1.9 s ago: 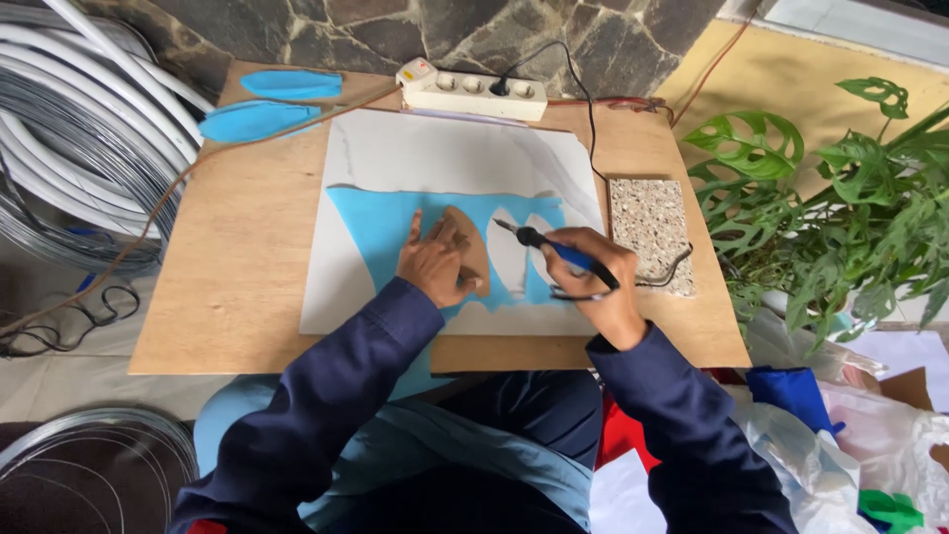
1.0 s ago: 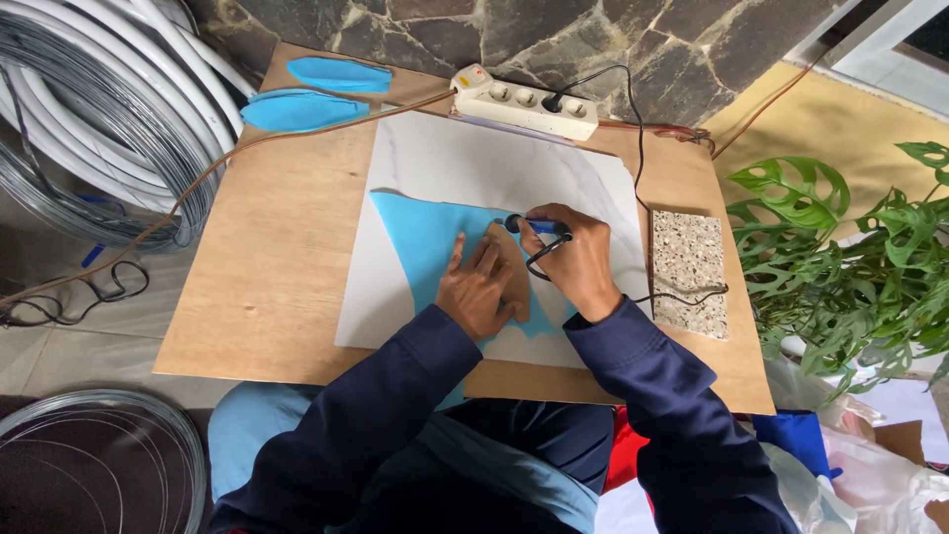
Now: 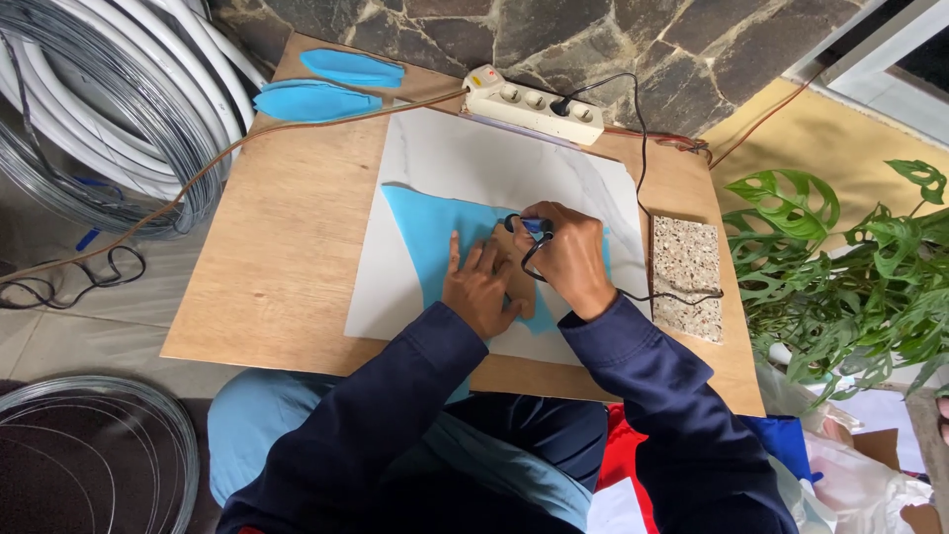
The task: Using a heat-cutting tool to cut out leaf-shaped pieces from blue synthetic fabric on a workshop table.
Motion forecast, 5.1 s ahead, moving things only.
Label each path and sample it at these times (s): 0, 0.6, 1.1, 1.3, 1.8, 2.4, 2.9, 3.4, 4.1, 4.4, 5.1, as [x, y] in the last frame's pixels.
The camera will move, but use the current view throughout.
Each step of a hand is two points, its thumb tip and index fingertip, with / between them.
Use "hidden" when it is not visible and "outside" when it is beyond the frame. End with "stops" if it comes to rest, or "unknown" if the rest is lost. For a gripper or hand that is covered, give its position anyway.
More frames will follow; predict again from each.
blue and black soldering iron: [528, 227] [523, 247] [526, 259] [531, 260] [635, 280] [586, 322] [535, 296] [525, 295] [545, 315] [558, 324] [575, 335]
left hand: [521, 301]/[509, 263] [520, 298]/[509, 264] [518, 300]/[508, 264] [519, 299]/[509, 264] [529, 299]/[507, 259] [485, 262]/[507, 226] [491, 261]/[505, 216] [505, 249]/[501, 216] [493, 265]/[508, 244] [492, 267]/[510, 243] [501, 281]/[504, 257]
right hand: [521, 221]/[527, 221] [513, 242]/[521, 244] [513, 252]/[523, 256] [523, 254]/[530, 255] [633, 277]/[635, 274] [580, 316]/[582, 313] [525, 289]/[531, 283] [514, 288]/[520, 284] [536, 308]/[540, 304] [548, 318]/[552, 315] [568, 329]/[572, 327]

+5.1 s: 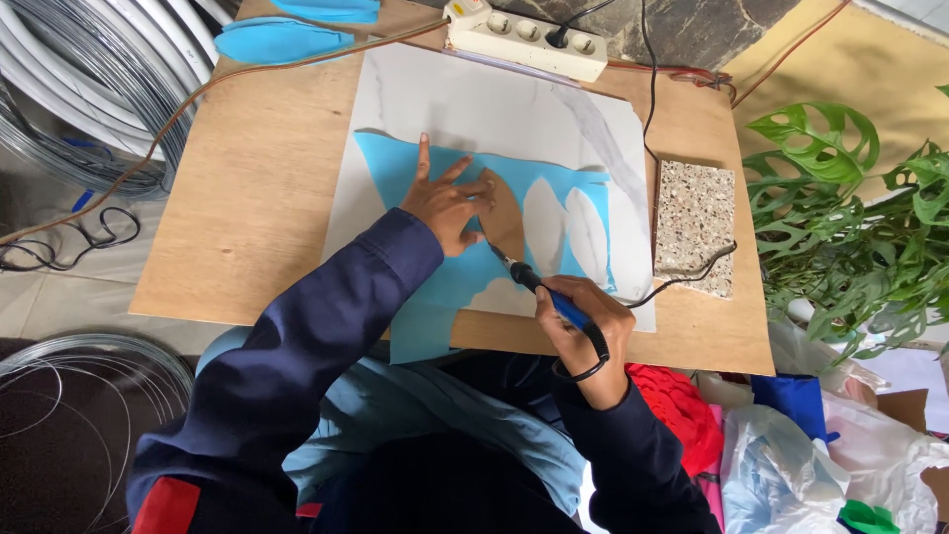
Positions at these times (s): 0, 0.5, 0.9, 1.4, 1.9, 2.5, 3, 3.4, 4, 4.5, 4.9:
blue and black soldering iron: [546, 292] [563, 307] [575, 316] [580, 318] [589, 329] [646, 296] [619, 287] [616, 281] [626, 275] [619, 279] [617, 278]
left hand: [484, 236]/[489, 211] [480, 243]/[492, 208] [491, 241]/[489, 210] [512, 245]/[499, 208] [513, 245]/[501, 203] [513, 246]/[501, 210] [515, 255]/[503, 212] stops
right hand: [539, 285]/[543, 284] [558, 300]/[561, 297] [571, 310]/[572, 305] [576, 312]/[581, 309] [583, 321]/[589, 318] [646, 294]/[647, 289] [609, 280]/[611, 277] [609, 273]/[612, 272] [616, 264]/[620, 272] [614, 269]/[617, 273] [611, 270]/[615, 272]

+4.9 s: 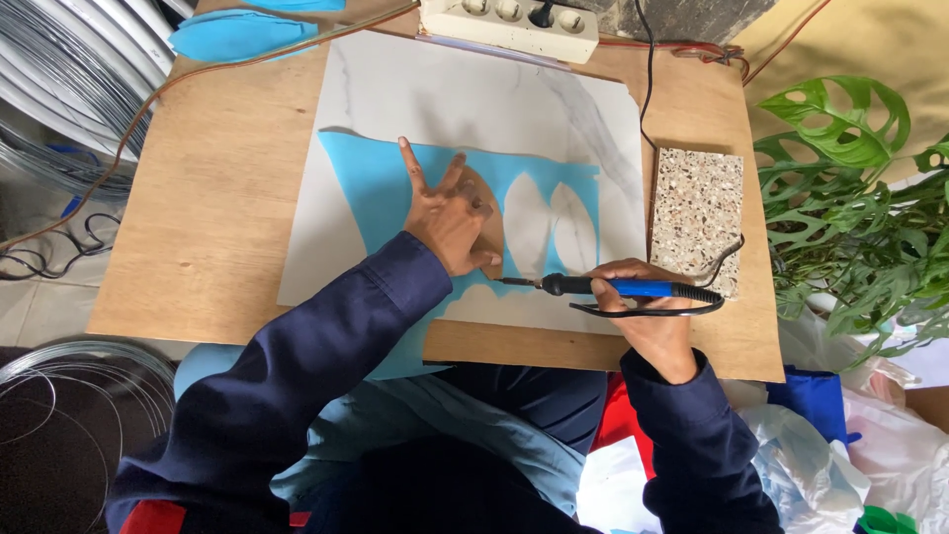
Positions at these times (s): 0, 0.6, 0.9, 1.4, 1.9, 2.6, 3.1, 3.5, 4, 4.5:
blue and black soldering iron: [601, 286] [612, 292] [589, 247] [545, 182] [550, 188] [566, 258] [565, 292] [560, 316] [554, 339] [550, 357]
right hand: [593, 278]/[598, 280] [609, 282]/[616, 283] [580, 238]/[584, 234] [537, 178]/[540, 173] [545, 185]/[548, 179] [559, 247]/[564, 248] [555, 283]/[557, 281] [551, 309]/[550, 306] [542, 336]/[543, 326] [537, 360]/[538, 335]

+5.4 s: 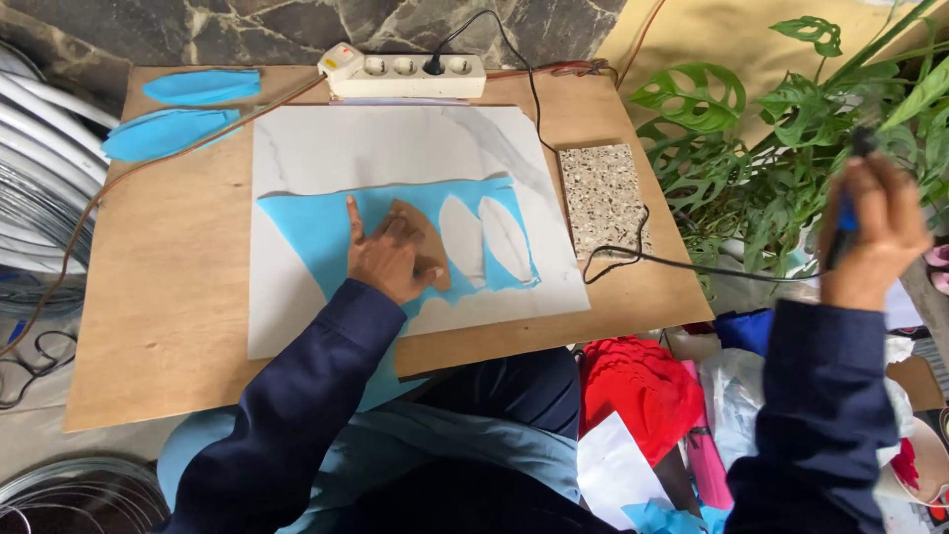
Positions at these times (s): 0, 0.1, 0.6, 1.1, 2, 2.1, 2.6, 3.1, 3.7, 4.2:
blue and black soldering iron: [851, 196] [853, 180] [594, 226] stops
right hand: [831, 170]/[832, 168] [829, 154]/[833, 148] [597, 234]/[583, 224] [635, 248]/[609, 225] [460, 307]/[454, 289] [460, 312]/[455, 293] [451, 318]/[440, 303] [447, 319]/[436, 296] [432, 210]/[437, 194] [418, 188]/[404, 157]

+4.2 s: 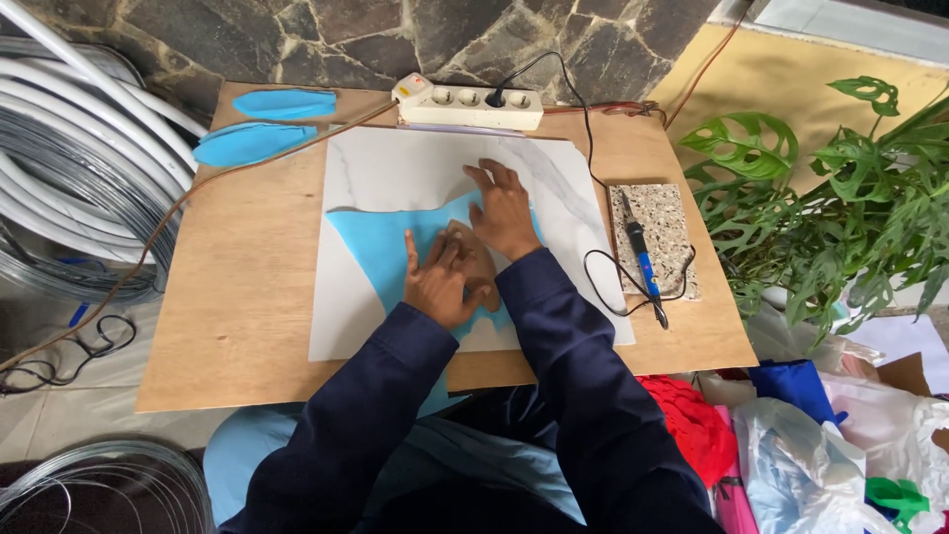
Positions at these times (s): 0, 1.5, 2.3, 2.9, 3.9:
leaf-shaped cardboard template: [476, 263] [470, 258] [581, 250] [491, 306] [500, 341]
blue fabric sheet: [390, 257] [432, 278] stops
left hand: [489, 284]/[472, 261] [457, 291]/[433, 252] [460, 272]/[439, 236] [477, 326]/[491, 329] [459, 335]/[465, 330]
right hand: [477, 208]/[468, 178] [469, 284]/[478, 256] [563, 246]/[556, 236] [500, 352]/[503, 338] [490, 375]/[511, 340]

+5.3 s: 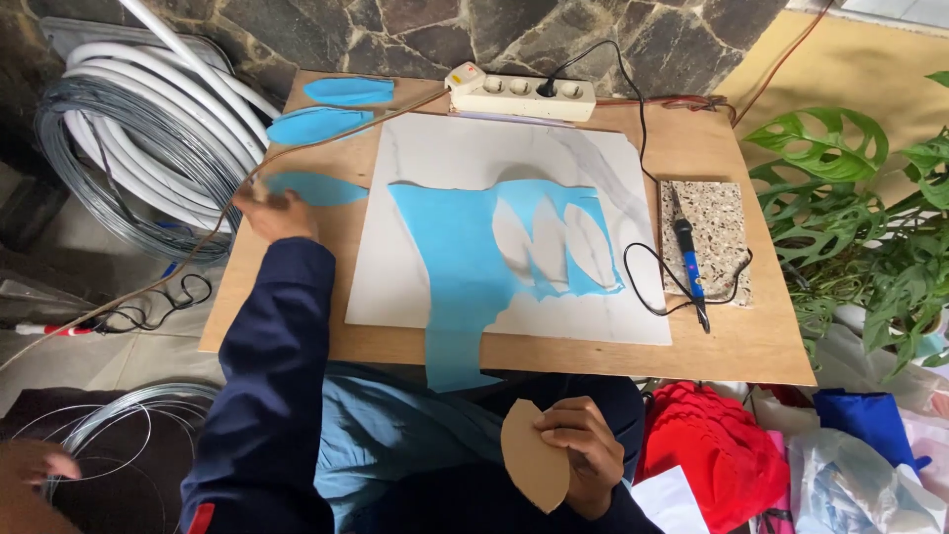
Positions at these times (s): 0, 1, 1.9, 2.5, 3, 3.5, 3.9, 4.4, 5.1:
leaf-shaped cardboard template: [535, 455] [478, 240] [483, 252] [483, 254] stops
left hand: [284, 197]/[257, 185] [475, 283]/[456, 237] [468, 273]/[468, 237] [482, 283]/[467, 237] [460, 273]/[464, 230] [466, 282]/[464, 216] [469, 279]/[466, 199] [470, 282]/[479, 200] [471, 283]/[478, 202]
right hand: [540, 441]/[549, 433] [500, 250]/[506, 225] [506, 255]/[506, 243] [517, 262]/[510, 245] [482, 288]/[496, 248] [490, 299]/[502, 261] [498, 307]/[510, 267] [498, 304]/[509, 270] [505, 308]/[511, 272]

